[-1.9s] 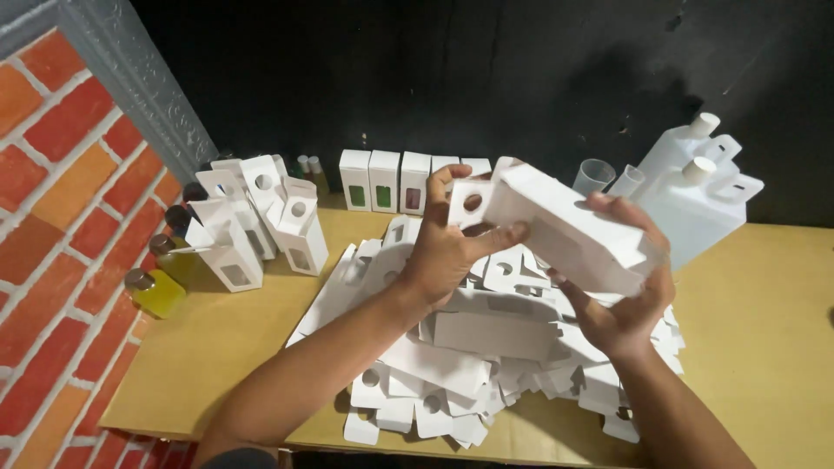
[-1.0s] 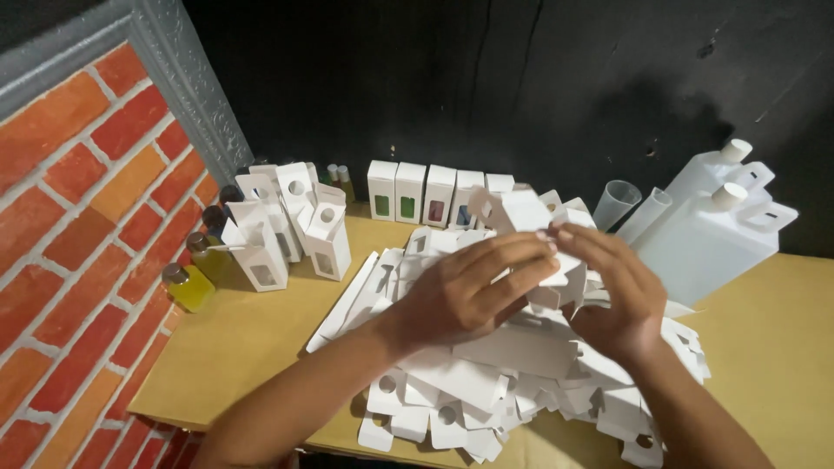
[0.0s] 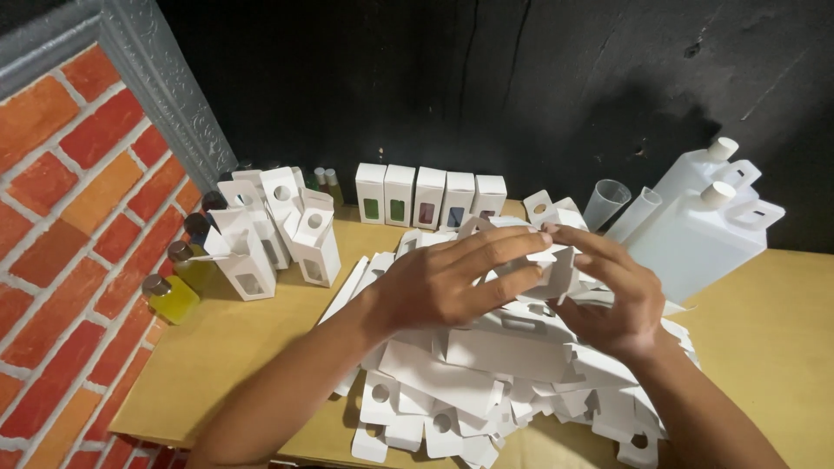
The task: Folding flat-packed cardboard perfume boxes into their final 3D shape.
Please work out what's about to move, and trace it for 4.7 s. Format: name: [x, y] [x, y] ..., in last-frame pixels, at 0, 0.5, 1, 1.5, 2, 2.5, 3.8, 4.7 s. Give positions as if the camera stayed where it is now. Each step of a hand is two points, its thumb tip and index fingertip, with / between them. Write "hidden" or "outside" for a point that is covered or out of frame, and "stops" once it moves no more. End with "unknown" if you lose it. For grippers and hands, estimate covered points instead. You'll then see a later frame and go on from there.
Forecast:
white cardboard window box: [532, 264] [522, 264] [523, 268] [523, 272] [519, 259] [522, 250] [536, 262] [534, 254]
left hand: [527, 284]/[543, 279] [517, 283]/[533, 255] [516, 284]/[525, 267] [516, 294]/[520, 264] [508, 292]/[512, 219] [516, 252]/[495, 212] [541, 303]/[562, 244] [529, 295]/[536, 242]
right hand: [534, 283]/[576, 257] [534, 284]/[557, 265] [523, 291]/[549, 270] [532, 290]/[550, 266] [530, 293]/[527, 255] [537, 262]/[566, 217] [547, 310]/[570, 264] [568, 255]/[561, 263]

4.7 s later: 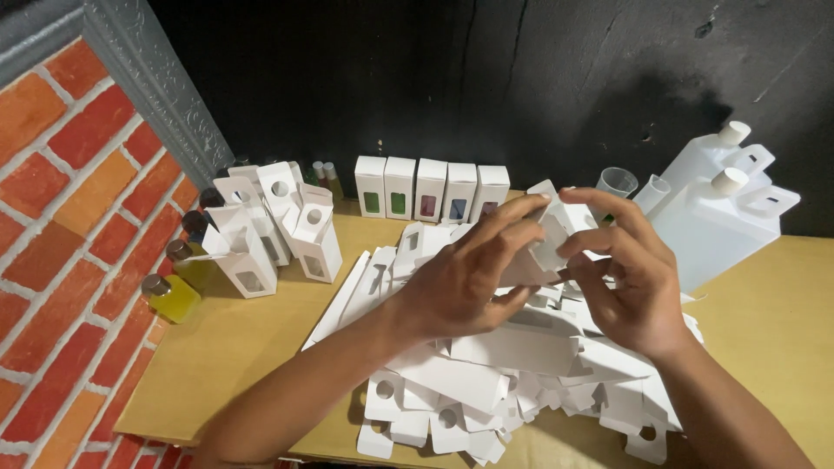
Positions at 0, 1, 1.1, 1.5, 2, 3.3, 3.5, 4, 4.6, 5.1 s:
white cardboard window box: [537, 248] [530, 259] [530, 259] [539, 256] [540, 256] [554, 266] [551, 266] [542, 262] [547, 263] [557, 276]
left hand: [533, 290]/[539, 236] [538, 295]/[532, 242] [537, 295]/[531, 239] [536, 291]/[533, 245] [539, 293]/[526, 269] [550, 307]/[559, 259] [550, 300]/[561, 244] [544, 292]/[548, 240] [544, 294]/[546, 257] [555, 316]/[572, 289]
right hand: [573, 248]/[565, 257] [556, 262]/[561, 257] [553, 262]/[565, 262] [553, 272]/[589, 236] [557, 274]/[593, 246] [600, 279]/[606, 244] [598, 275]/[615, 237] [570, 277]/[583, 250] [577, 268]/[588, 247] [595, 255]/[601, 250]

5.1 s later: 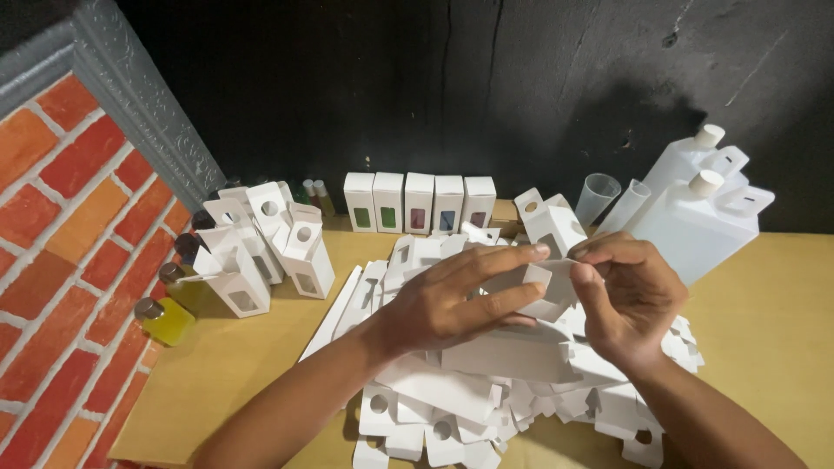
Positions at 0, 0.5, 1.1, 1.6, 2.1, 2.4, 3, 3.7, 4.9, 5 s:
white cardboard window box: [540, 285] [534, 279] [525, 266] [524, 268] [528, 269] [507, 274] [501, 279] [493, 279] [525, 276] [525, 277]
left hand: [539, 325]/[552, 298] [529, 313]/[521, 283] [523, 296]/[518, 272] [520, 296]/[524, 275] [517, 296]/[537, 228] [516, 310]/[509, 199] [493, 313]/[512, 243] [498, 309]/[513, 225] [531, 304]/[540, 308] [531, 303]/[541, 309]
right hand: [576, 262]/[582, 257] [602, 282]/[602, 233] [533, 300]/[559, 263] [535, 299]/[556, 272] [530, 296]/[600, 235] [535, 293]/[555, 236] [538, 298]/[561, 272] [503, 311]/[525, 283] [531, 298]/[561, 290] [526, 298]/[553, 289]

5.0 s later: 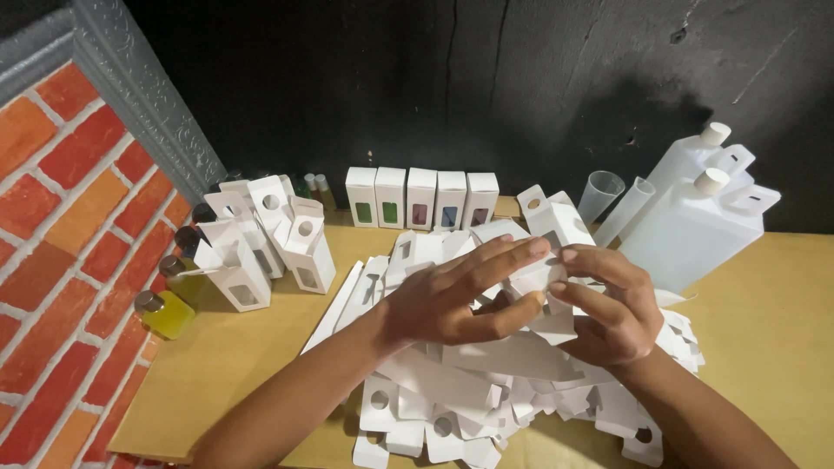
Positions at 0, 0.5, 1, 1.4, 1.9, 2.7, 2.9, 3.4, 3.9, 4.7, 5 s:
left hand: [535, 301]/[545, 307] [529, 286]/[536, 294] [524, 287]/[525, 298] [532, 293]/[528, 299] [520, 296]/[521, 301] [531, 300]/[524, 289] [532, 302]/[533, 291] [530, 296]/[533, 289] [522, 290]/[537, 286] [519, 283]/[533, 278] [515, 276]/[533, 279]
right hand: [529, 296]/[557, 287] [573, 282]/[545, 296] [552, 304]/[545, 298] [533, 311]/[533, 303] [548, 307]/[571, 285] [516, 313]/[550, 282] [525, 311]/[554, 289] [536, 305]/[555, 285] [510, 311]/[541, 280] [546, 297]/[544, 305] [539, 303]/[544, 302]

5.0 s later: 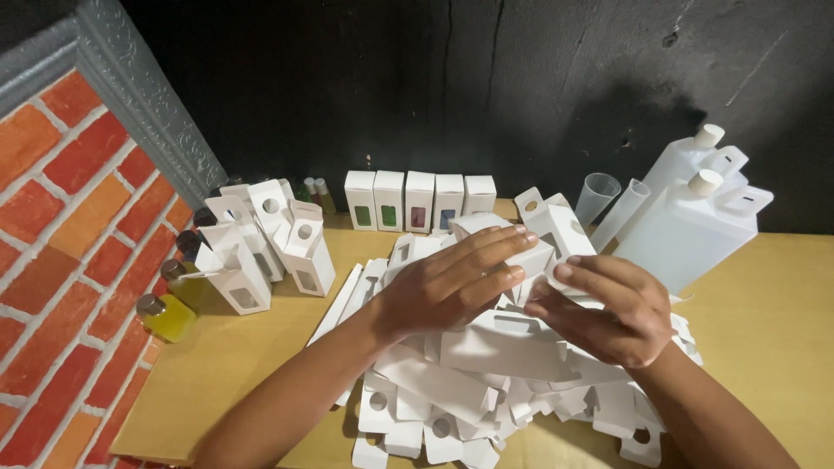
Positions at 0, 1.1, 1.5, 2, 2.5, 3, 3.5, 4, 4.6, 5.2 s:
white cardboard window box: [524, 267] [535, 218] [509, 211] [499, 241] [506, 253] [291, 267] [284, 290] [286, 285] [300, 270] [300, 270]
left hand: [513, 276]/[529, 278] [490, 245]/[476, 186] [515, 256]/[478, 198] [489, 282]/[483, 203] [508, 277]/[486, 198] [309, 297]/[274, 209] [279, 320]/[285, 263] [239, 313]/[256, 231] [287, 303]/[284, 237] [419, 275]/[429, 259]
right hand: [537, 302]/[541, 301] [560, 236]/[515, 211] [511, 263]/[537, 216] [523, 274]/[537, 211] [496, 288]/[509, 235] [492, 289]/[490, 251] [489, 281]/[487, 257] stops

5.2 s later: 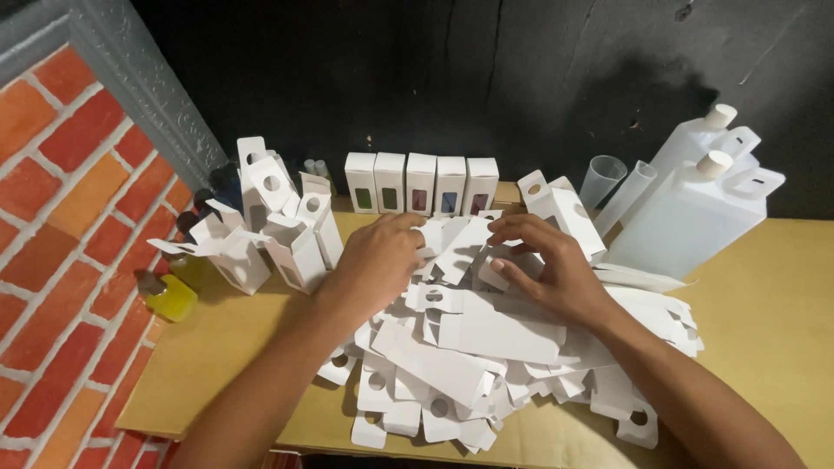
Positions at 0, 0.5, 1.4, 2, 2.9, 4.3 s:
white cardboard window box: [486, 262] [496, 261] [487, 238] [492, 239] [496, 232] [503, 236]
left hand: [417, 258]/[427, 241] [445, 236]/[452, 221] [442, 197]/[442, 192] [454, 185]/[452, 186] [520, 275]/[504, 159] [512, 267]/[487, 127]
right hand: [490, 266]/[488, 246] [492, 262]/[490, 238] [498, 252]/[512, 194] [485, 272]/[523, 184] [492, 292]/[516, 197] [504, 274]/[535, 185]

